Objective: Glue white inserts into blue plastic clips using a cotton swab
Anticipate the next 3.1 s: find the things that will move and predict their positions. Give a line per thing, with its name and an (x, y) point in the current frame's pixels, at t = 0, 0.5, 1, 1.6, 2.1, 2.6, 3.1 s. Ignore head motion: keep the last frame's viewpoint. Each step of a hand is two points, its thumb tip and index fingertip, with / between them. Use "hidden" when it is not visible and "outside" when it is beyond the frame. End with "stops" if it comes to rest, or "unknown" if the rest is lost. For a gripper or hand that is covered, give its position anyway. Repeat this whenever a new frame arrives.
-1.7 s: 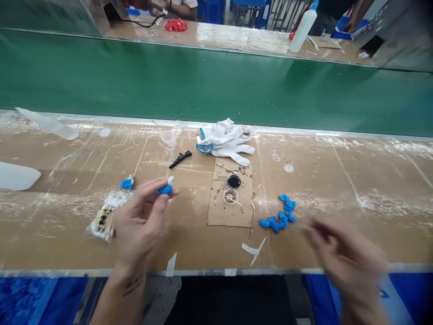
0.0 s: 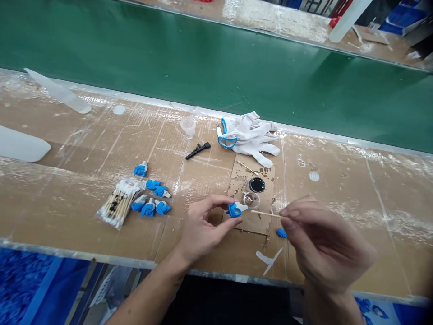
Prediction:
blue plastic clip with white insert: (236, 209) (237, 212) (226, 202) (226, 200) (230, 202) (238, 220) (235, 218)
wooden cotton swab: (267, 214) (255, 216) (258, 205) stops
small blue plastic clip: (307, 209) (307, 209) (307, 209) (300, 206) (287, 209) (269, 214) (241, 222)
left hand: (240, 217)/(236, 204) (241, 219)/(239, 206) (228, 210)/(231, 189) (230, 207)/(226, 195) (234, 211)/(233, 194) (240, 227)/(248, 210) (239, 238)/(239, 216)
right hand: (282, 216)/(289, 217) (258, 217)/(256, 222) (267, 210)/(262, 208) (307, 209)/(299, 206) (301, 205)/(292, 205) (274, 235)/(261, 243) (246, 228)/(241, 237)

